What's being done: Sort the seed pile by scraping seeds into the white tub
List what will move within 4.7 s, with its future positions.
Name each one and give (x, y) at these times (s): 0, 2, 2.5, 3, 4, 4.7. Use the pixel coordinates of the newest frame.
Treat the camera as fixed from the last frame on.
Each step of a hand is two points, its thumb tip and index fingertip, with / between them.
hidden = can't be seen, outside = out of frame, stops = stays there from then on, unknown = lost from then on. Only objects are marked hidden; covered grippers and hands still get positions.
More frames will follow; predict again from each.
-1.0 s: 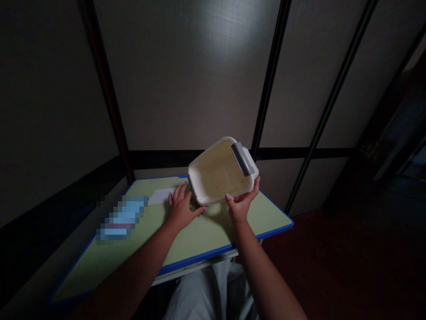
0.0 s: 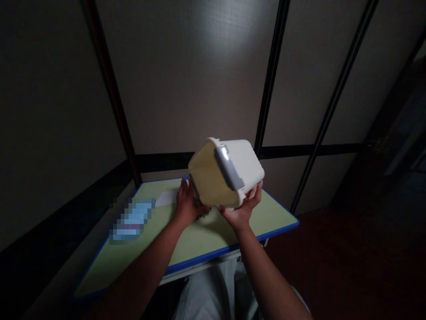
white plastic tub with grey handles: (225, 172) (229, 301) (203, 289) (203, 293) stops
left hand: (203, 196)/(196, 184) (194, 290)/(192, 275) (172, 274)/(169, 270) (170, 298)/(165, 287) (185, 192)/(182, 189) (180, 205)/(176, 198)

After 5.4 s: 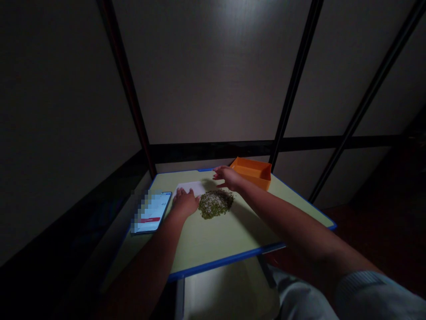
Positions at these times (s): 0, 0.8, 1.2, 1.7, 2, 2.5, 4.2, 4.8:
flat white scraper card: (190, 188) (190, 184) (192, 177) (215, 180) (221, 189) (225, 198) (230, 186) (241, 181)
left hand: (197, 198)/(192, 192) (198, 195)/(193, 187) (201, 187)/(196, 179) (204, 181)/(202, 180) (207, 184)/(207, 182) (210, 185)/(209, 181) unknown
right hand: (215, 172)/(213, 170) (207, 167)/(205, 169) unknown

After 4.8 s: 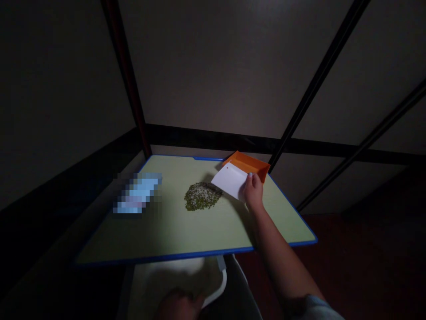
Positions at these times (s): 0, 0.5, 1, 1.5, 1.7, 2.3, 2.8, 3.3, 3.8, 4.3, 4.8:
white plastic tub with grey handles: hidden (168, 297) (171, 298) (189, 296) (191, 294) (191, 296) (190, 295) (193, 296) (187, 291) outside (185, 280)

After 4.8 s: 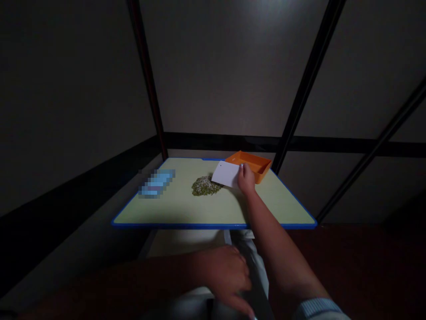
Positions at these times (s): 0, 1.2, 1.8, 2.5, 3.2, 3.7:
white plastic tub with grey handles: (188, 249) (192, 252) (196, 253) stops
flat white scraper card: (227, 175) (213, 181) (208, 182) (204, 188) (224, 187) (229, 196)
left hand: (247, 316)/(237, 289) (239, 312)/(239, 304) (245, 316)/(236, 309) outside/(240, 311) outside/(246, 312) outside/(246, 309)
right hand: (241, 166)/(240, 172) (226, 170)/(225, 175) (218, 173)/(218, 176) (215, 177)/(214, 180) (236, 173)/(238, 180) (230, 186)/(240, 188)

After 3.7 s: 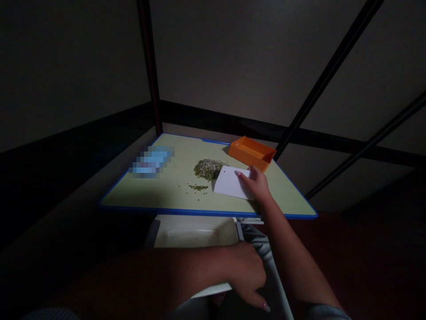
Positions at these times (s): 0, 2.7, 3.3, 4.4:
flat white scraper card: (234, 182) (226, 181) (224, 178) (222, 178)
left hand: (266, 317)/(246, 288) (255, 311)/(260, 300) (267, 318)/(250, 292) (270, 318)/(252, 291)
right hand: (237, 172)/(246, 175) (231, 172)/(236, 173) (232, 171)/(232, 168) (231, 171)/(232, 168)

